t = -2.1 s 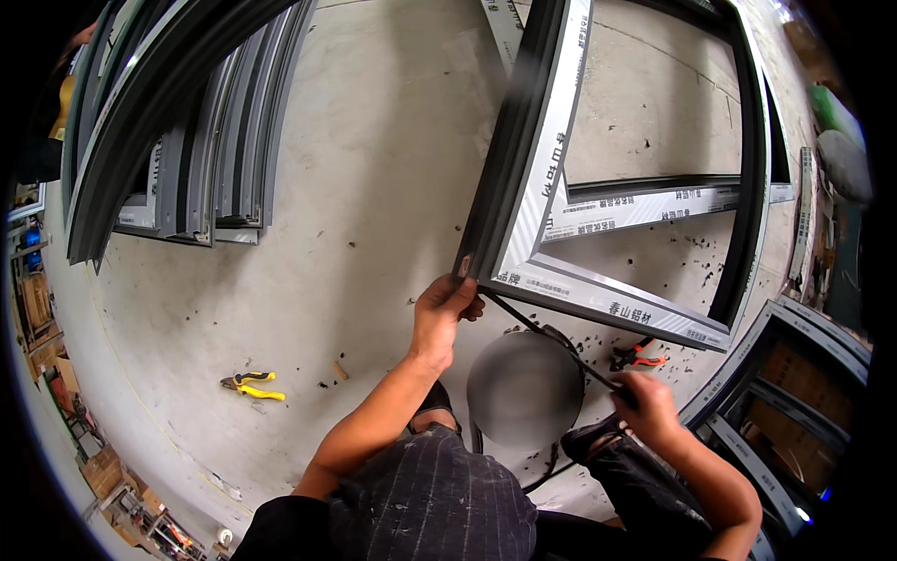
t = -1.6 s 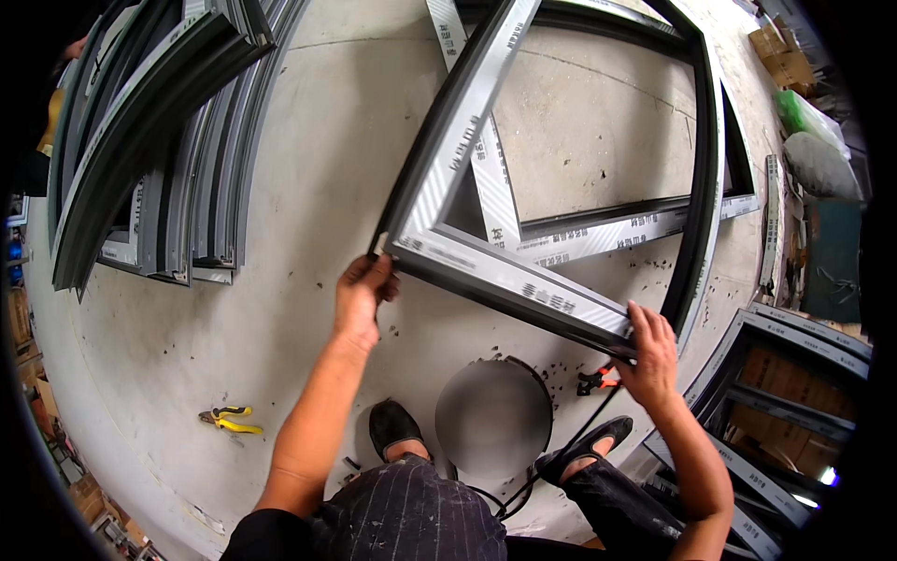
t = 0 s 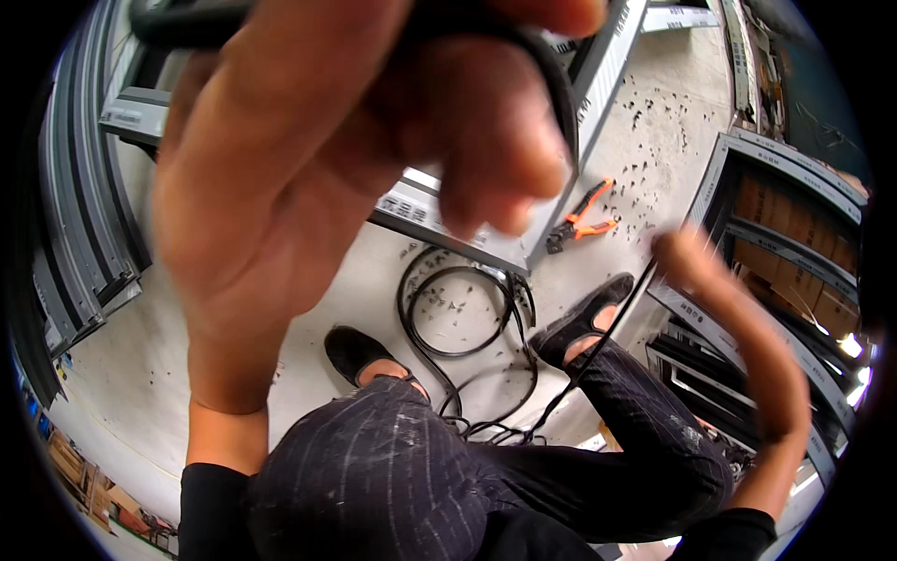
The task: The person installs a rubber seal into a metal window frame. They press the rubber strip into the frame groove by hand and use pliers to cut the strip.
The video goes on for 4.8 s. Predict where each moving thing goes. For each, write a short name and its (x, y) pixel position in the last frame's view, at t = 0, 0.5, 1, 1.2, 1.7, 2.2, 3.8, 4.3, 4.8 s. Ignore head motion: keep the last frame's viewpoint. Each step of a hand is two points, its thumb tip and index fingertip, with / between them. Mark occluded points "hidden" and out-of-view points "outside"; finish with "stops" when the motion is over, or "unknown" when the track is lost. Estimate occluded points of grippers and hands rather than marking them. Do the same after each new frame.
long black rubber seal strip: (603, 337) (617, 185) (645, 260) (586, 271) (623, 402) (552, 127) (610, 221) (661, 176) (603, 154)
left hand: outside (635, 270)/(609, 255) (778, 61)/(757, 102) outside/(739, 41) unknown
right hand: (640, 266)/(640, 276) (763, 280)/(758, 259) (559, 380)/(536, 368) (539, 409)/(536, 404) (799, 201)/(792, 181) (614, 237)/(617, 225) unknown

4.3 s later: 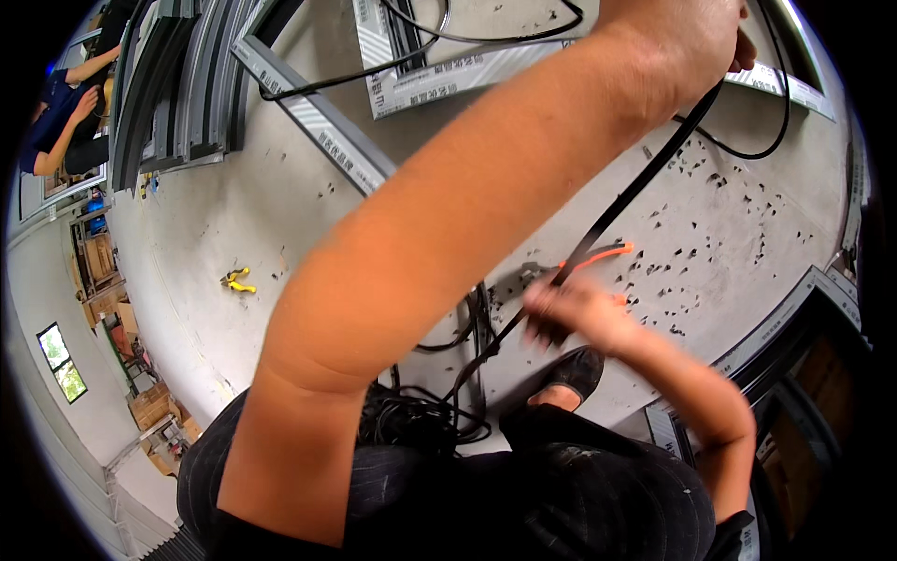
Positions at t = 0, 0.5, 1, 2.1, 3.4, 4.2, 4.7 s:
grey metal window frame: (435, 70) (435, 70) (435, 70) (435, 70) (435, 70) (435, 70) outside
long black rubber seal strip: (610, 217) (629, 218) (587, 208) (722, 228) (662, 104) (598, 242) (589, 212)
tangled bundle of black rubber strip: (406, 418) (406, 418) (434, 405) (401, 448) hidden hidden hidden
left hand: outside/(740, 38) (369, 326)/(358, 340) (417, 437)/(417, 403) (302, 450)/(298, 445) (323, 175)/(310, 144) (324, 264)/(336, 257) (284, 89)/(304, 86)
right hand: (538, 293)/(537, 315) (704, 106)/(691, 125) (649, 82)/(639, 101) (814, 116)/(807, 115) (383, 184)/(341, 120) (687, 343)/(700, 309) (675, 337)/(685, 299)

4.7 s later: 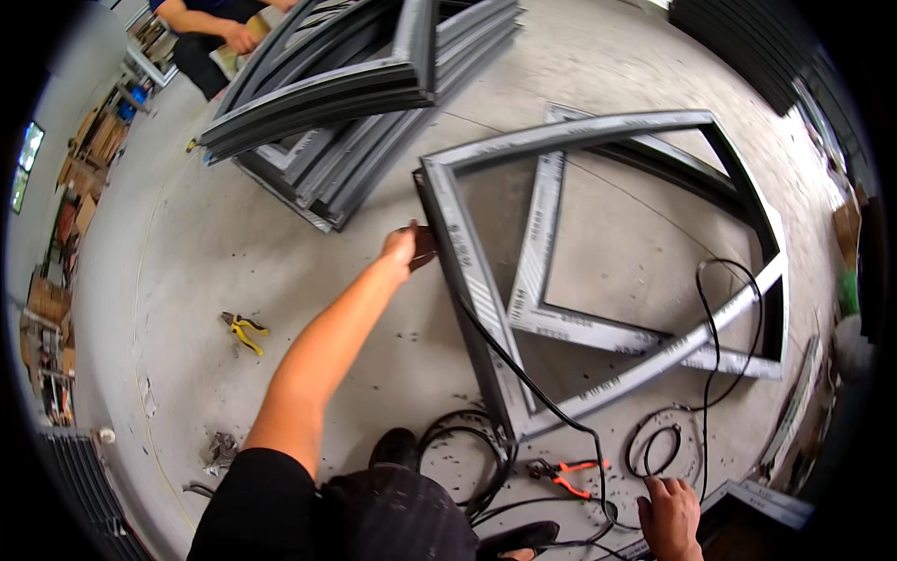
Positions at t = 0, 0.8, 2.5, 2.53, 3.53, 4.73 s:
grey metal window frame: (603, 252) (582, 251) (584, 253) (584, 255) (577, 260) (578, 259)
long black rubber seal strip: (589, 432) (499, 432) (496, 467) stops
left hand: (408, 221)/(423, 232) (413, 185)/(420, 201) (444, 272)/(449, 280) (444, 273)/(450, 282) (470, 356)/(472, 356) (460, 371)/(477, 388)
right hand: (635, 509)/(646, 489) (504, 455)/(509, 433) (500, 488)/(498, 489) (500, 488)/(498, 488) (507, 479)/(506, 479) (576, 374)/(585, 367)

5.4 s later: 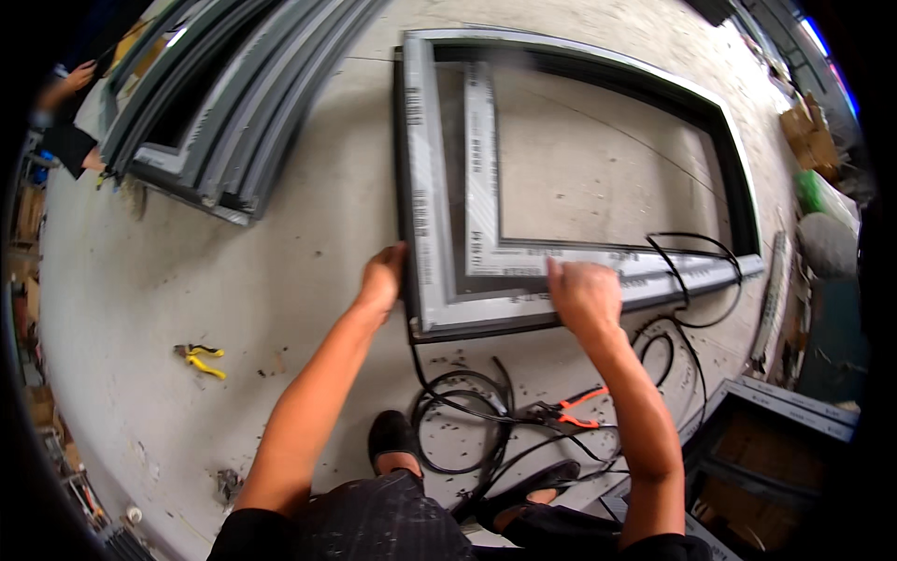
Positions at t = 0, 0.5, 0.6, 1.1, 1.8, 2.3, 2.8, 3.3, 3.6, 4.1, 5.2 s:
grey metal window frame: (575, 182) (577, 194) (577, 192) (584, 199) (586, 159) (584, 156) (591, 157) (588, 161) (593, 204) (592, 201) (586, 222)
long black rubber seal strip: (484, 414) (471, 420) (474, 420) (495, 424) (491, 408) (492, 408) (491, 400) (492, 395) (508, 421) stops
left hand: (396, 247)/(409, 254) (416, 335)/(435, 347) (421, 358)/(436, 370) (430, 365)/(439, 374) (409, 286)/(430, 296) (413, 279)/(426, 296) (411, 252)/(420, 267) (413, 275)/(416, 283) (429, 342)/(434, 351) (425, 312)/(435, 318) (397, 313)/(405, 315)
right hand: (547, 265)/(566, 287) (573, 281)/(587, 300) (577, 286)/(587, 296) (586, 350)/(587, 308) (614, 296)/(625, 252) (599, 303)/(610, 268) (588, 304)/(610, 270) (498, 253)/(531, 263) (510, 334)/(531, 310) (567, 366)/(593, 334) (540, 372)/(569, 337)

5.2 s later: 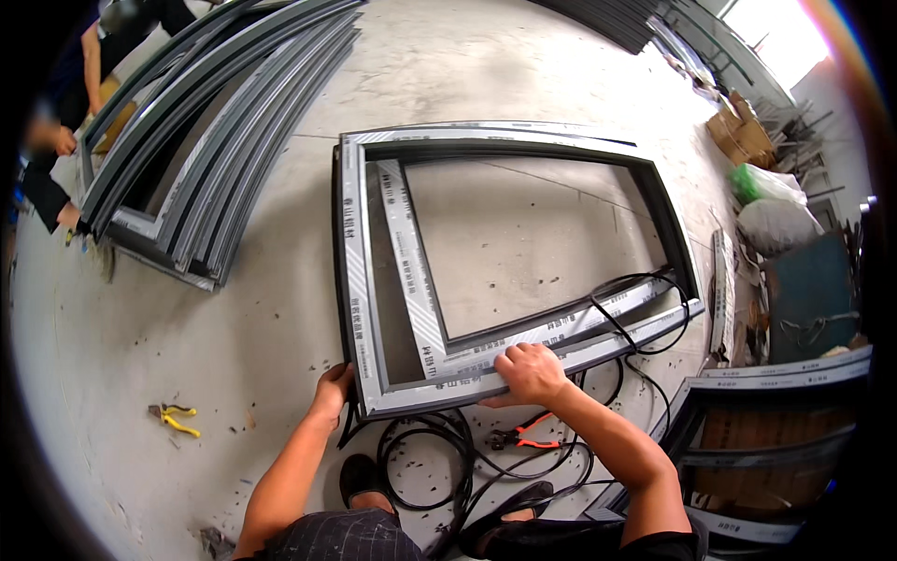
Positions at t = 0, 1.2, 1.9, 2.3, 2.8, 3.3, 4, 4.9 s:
grey metal window frame: (519, 266) (520, 259) (487, 266) stops
long black rubber seal strip: (469, 456) (467, 449) (466, 452) (457, 451) (444, 461) (437, 474) (429, 472) (456, 456)
orange-handled cutting pliers: (521, 436) (521, 436) (521, 436) (538, 424) (475, 447) (437, 436) (435, 435) (535, 405)
left hand: (352, 363)/(360, 366) (366, 367)/(373, 371) (384, 423)/(393, 429) (392, 427)/(398, 431) (399, 426)/(407, 435) (397, 431)/(400, 437) (394, 430)/(390, 431) (397, 432)/(405, 436)
right hand: (488, 402)/(510, 368) (508, 395)/(526, 360) (529, 453)/(520, 427) (548, 435)/(543, 417) (483, 466)/(475, 446) (449, 452)/(438, 430) (443, 444)/(442, 433) (505, 434)/(502, 417)

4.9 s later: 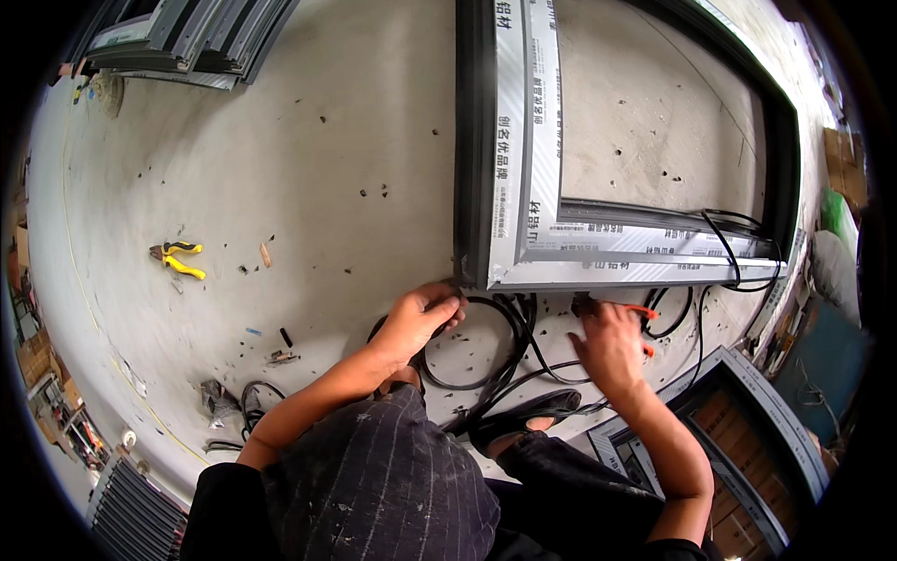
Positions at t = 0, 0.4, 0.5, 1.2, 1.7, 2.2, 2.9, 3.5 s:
long black rubber seal strip: (519, 351) (520, 350) (524, 351) (525, 339) (517, 338) (508, 324) (517, 328) (602, 298)
left hand: (455, 301)/(463, 307) (449, 302)/(446, 295) (445, 282)/(439, 275) (460, 260)/(452, 258) (460, 268)/(453, 264) (461, 217)/(462, 219) (476, 281)/(477, 276) (474, 282)/(473, 277)
right hand: (575, 336)/(579, 316) (436, 339)/(446, 314) (447, 335)/(448, 318) (458, 327)/(439, 326) (465, 328)/(451, 327) (531, 345)/(516, 316) (541, 297)/(537, 284) (749, 321)/(749, 309)

